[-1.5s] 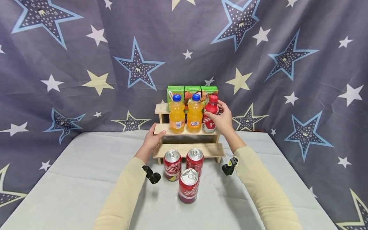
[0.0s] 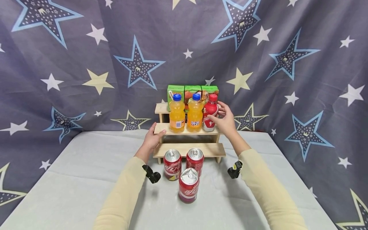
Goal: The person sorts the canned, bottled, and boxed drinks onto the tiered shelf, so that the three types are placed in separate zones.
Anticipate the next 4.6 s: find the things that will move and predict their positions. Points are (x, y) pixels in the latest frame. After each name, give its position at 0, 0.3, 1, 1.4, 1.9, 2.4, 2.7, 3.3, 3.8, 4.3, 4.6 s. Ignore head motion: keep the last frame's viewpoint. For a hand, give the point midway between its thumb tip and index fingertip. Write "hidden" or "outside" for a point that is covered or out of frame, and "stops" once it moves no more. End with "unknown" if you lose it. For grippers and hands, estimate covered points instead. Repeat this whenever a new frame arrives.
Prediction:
right hand: (209, 108) (210, 111) (212, 123) (209, 131) (203, 144) (196, 155) (193, 157) (191, 157) (192, 157) (194, 154) (197, 150)

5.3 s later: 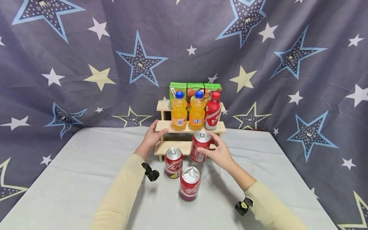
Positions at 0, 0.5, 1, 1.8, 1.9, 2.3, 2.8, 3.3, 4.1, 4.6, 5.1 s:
red cola can: (200, 147) (195, 142) (191, 141) (186, 139) (185, 139) (181, 138) stops
right hand: (197, 139) (193, 135) (187, 134) (182, 131) (181, 131) (178, 130) (177, 130) (178, 130) (187, 135) (189, 143) (190, 159)

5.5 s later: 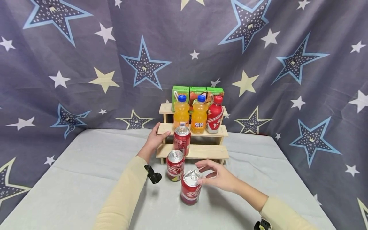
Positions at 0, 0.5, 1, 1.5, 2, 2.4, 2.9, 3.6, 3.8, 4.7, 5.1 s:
dented red cola can with purple band: (191, 187) (191, 187) (191, 187) (191, 187) (193, 185) (199, 174) (205, 160) (205, 148) (206, 146) (203, 143) (202, 142)
right hand: (193, 172) (193, 180) (189, 182) (188, 181) (190, 179) (197, 168) (203, 154) (204, 141) (204, 140) (202, 136) (201, 135)

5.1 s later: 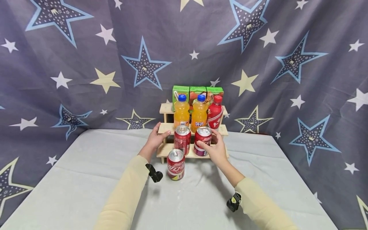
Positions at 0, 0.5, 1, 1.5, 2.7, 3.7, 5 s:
right hand: (201, 135) (200, 134) (200, 134) (200, 134) (202, 144) (179, 157) (171, 158)

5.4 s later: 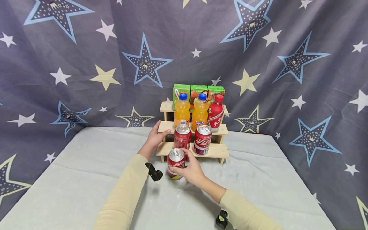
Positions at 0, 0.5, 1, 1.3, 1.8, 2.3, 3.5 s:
red cola can with yellow patch: (177, 164) (182, 165) (194, 165) (201, 164) (217, 156) (225, 147) (220, 140)
right hand: (172, 157) (177, 158) (189, 159) (199, 157) (214, 149) (223, 139) (218, 133)

